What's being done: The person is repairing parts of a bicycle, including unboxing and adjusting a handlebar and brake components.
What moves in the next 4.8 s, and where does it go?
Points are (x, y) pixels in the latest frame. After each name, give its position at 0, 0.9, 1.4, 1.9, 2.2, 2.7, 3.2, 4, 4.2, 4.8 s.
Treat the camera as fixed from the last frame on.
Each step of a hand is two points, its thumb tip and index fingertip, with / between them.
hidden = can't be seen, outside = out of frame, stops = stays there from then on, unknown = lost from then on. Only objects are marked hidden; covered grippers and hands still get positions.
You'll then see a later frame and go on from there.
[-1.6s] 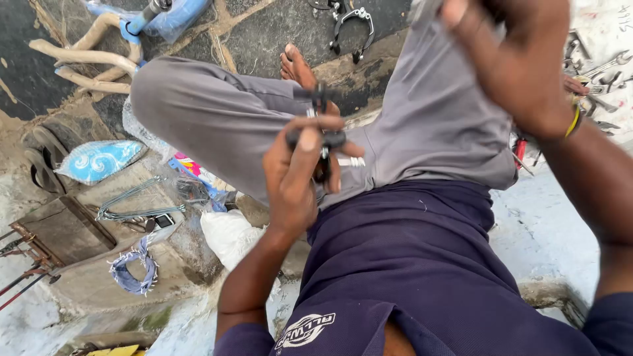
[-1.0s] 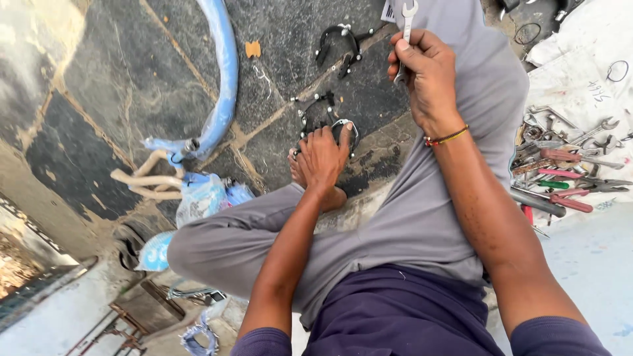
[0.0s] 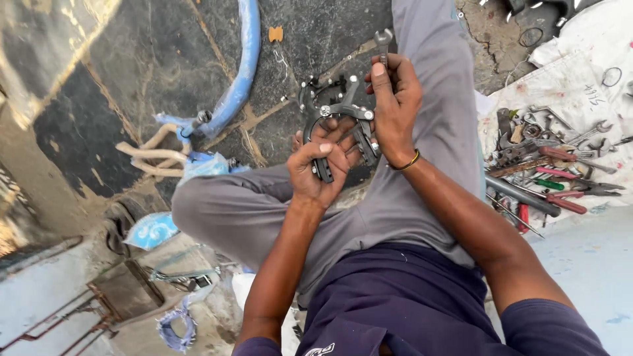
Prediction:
black bicycle brake caliper: (342, 117) (303, 210) (299, 225) (313, 233) (319, 245) (318, 255) (327, 258) (338, 274) (336, 270) (337, 266)
small silver open-ended wrench: (384, 59) (383, 159) (389, 167) (377, 176) (381, 181) (398, 183) (393, 189) (393, 196) stops
left hand: (325, 146)/(334, 125) (343, 212)/(349, 188) (339, 233)/(343, 187) (337, 250)/(342, 200) (348, 259)/(348, 204) (337, 269)/(354, 215) (333, 272)/(350, 203) (350, 284)/(364, 223) (348, 281)/(357, 217) (351, 286)/(367, 214)
right hand: (376, 64)/(372, 64) (379, 163)/(378, 159) (375, 172)/(379, 169) (368, 199)/(366, 181) (377, 207)/(367, 188) (383, 202)/(376, 191) (381, 212)/(371, 199) (384, 214)/(374, 211) (386, 220)/(376, 212) (380, 216)/(379, 215)

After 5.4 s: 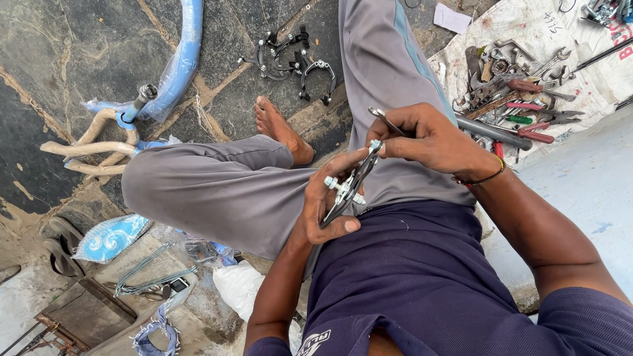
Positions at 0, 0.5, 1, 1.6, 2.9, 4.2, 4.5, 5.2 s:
black bicycle brake caliper: (348, 188) (350, 191) (347, 190) (329, 183) (326, 173) (319, 210) (309, 193) (295, 161)
small silver open-ended wrench: (391, 125) (375, 130) (370, 132) (378, 158) (383, 169) (356, 155) (333, 148) (327, 146)
left hand: (359, 225)/(360, 152) (362, 226)/(366, 155) (360, 226)/(362, 155) (342, 211)/(333, 160) (336, 203)/(334, 155) (360, 241)/(316, 169) (280, 169)/(322, 155) (294, 154)/(309, 134)
right hand: (380, 148)/(372, 149) (371, 145)/(378, 162) (364, 149)/(368, 160) (400, 148)/(365, 154) (366, 185)/(373, 162) (354, 169)/(344, 177) (316, 184)/(323, 171) (334, 154)/(332, 150)

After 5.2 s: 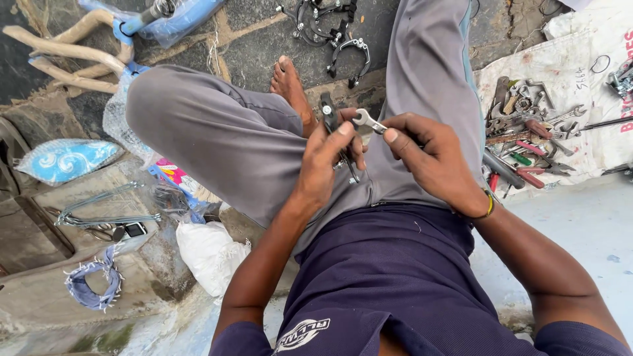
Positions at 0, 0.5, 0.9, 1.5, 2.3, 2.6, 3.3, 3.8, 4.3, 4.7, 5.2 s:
black bicycle brake caliper: (336, 133) (344, 134) (368, 173) (349, 202) (345, 192) (347, 193) (347, 199) stops
small silver open-ended wrench: (381, 129) (365, 144) (394, 192) (355, 195) (368, 164) (379, 161) (369, 175) (366, 175) (391, 132) (368, 171) (388, 170)
left hand: (344, 125)/(356, 112) (366, 147)/(352, 109) (388, 227)/(382, 183) (377, 218)/(367, 169) (336, 177)/(355, 170) (326, 154)/(366, 171) (335, 157)/(370, 161) (333, 159)/(367, 166) (335, 161)/(367, 167) (339, 161)/(370, 173) (339, 162)/(371, 170)
right hand: (388, 138)/(381, 134) (372, 149)/(370, 146) (410, 191)/(401, 184) (379, 209)/(357, 189) (368, 187)/(355, 162) (377, 179)/(369, 161) (366, 183)/(362, 168) (362, 185)/(359, 169) (395, 141)/(390, 132) (390, 168)/(363, 162) (407, 172)/(396, 166)

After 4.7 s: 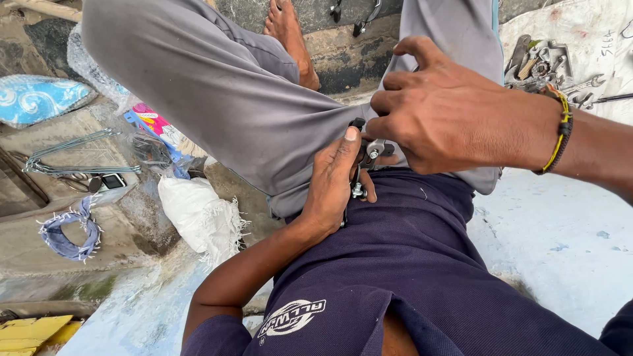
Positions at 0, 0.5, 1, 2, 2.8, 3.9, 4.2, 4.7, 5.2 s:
black bicycle brake caliper: (360, 170) (360, 172) (360, 173) (361, 165) (368, 165) (361, 169) (368, 167) (362, 164) (343, 170)
small silver open-ended wrench: (381, 141) (404, 142) (391, 155) (408, 150) (404, 151) (412, 147) (396, 146) (394, 151) (384, 132)
left hand: (349, 129)/(381, 144) (349, 129)/(384, 140) (351, 135)/(384, 146) (348, 132)/(383, 140) (359, 131)/(388, 141) (349, 135)/(382, 145) (359, 131)/(390, 145) (352, 131)/(379, 144) (284, 152)/(274, 127)
right hand: (406, 139)/(375, 131) (426, 146)/(413, 137) (441, 149)/(422, 154) (415, 157)/(418, 157) (403, 161)/(407, 156) (408, 160)/(424, 150) (408, 151)/(418, 137) (395, 159)/(407, 157) (373, 153)/(369, 156)

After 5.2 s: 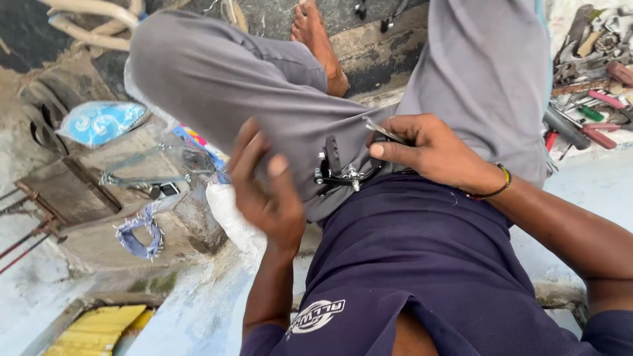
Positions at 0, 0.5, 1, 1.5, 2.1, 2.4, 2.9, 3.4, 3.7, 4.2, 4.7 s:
black bicycle brake caliper: (346, 172) (345, 171) (363, 170) (350, 137) (375, 157) (372, 159) (376, 154) (378, 151) (377, 152) stops
small silver open-ended wrench: (384, 132) (379, 152) (384, 172) (380, 146) (405, 177) (384, 153) (388, 137) (399, 143) (397, 145) (393, 148) (401, 132)
left hand: (277, 161)/(267, 139) (329, 155)/(356, 157) (351, 150)/(376, 166) (370, 150)/(387, 140) (365, 130)/(387, 142) (357, 127)/(385, 137) (343, 123)/(370, 113) (347, 119)/(389, 128) (342, 122)/(387, 133) (343, 126)/(387, 132) (344, 129)/(388, 136)
right hand: (373, 153)/(373, 157) (390, 158)/(379, 148) (388, 176)/(390, 187) (389, 209)/(415, 186) (397, 168)/(392, 176) (409, 133)/(399, 121) (390, 150)/(389, 130) (390, 154)/(398, 140) (389, 158)/(387, 138) (390, 157)/(389, 143) (422, 148)/(386, 127)

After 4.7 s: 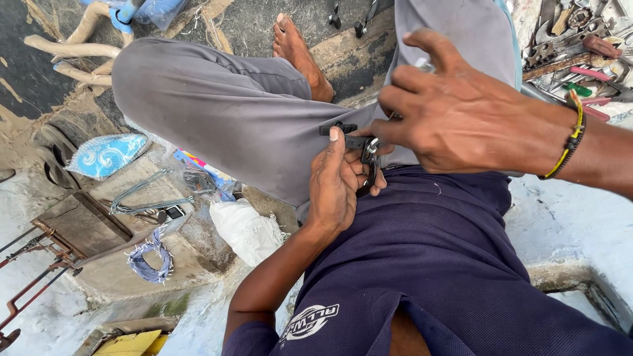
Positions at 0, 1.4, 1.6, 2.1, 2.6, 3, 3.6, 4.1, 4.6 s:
black bicycle brake caliper: (366, 154) (362, 158) (364, 158) (362, 159) (366, 185) (370, 167) (368, 166) (361, 166) (368, 166)
small silver open-ended wrench: (386, 129) (396, 134) (378, 137) (391, 146) (390, 146) (389, 147) (388, 148) (382, 150) (379, 151)
left hand: (330, 130)/(376, 132) (326, 136)/(371, 133) (330, 135)/(374, 136) (328, 137)/(370, 136) (336, 137)/(370, 159) (346, 136)/(378, 163) (338, 142)/(380, 150) (334, 140)/(373, 146) (346, 141)/(384, 151)
right hand: (409, 142)/(370, 124) (432, 144)/(404, 136) (402, 130)/(368, 130) (413, 148)/(396, 143) (385, 145)/(392, 133) (409, 147)/(399, 143) (409, 142)/(394, 132) (398, 159)/(388, 146) (397, 156)/(385, 138)

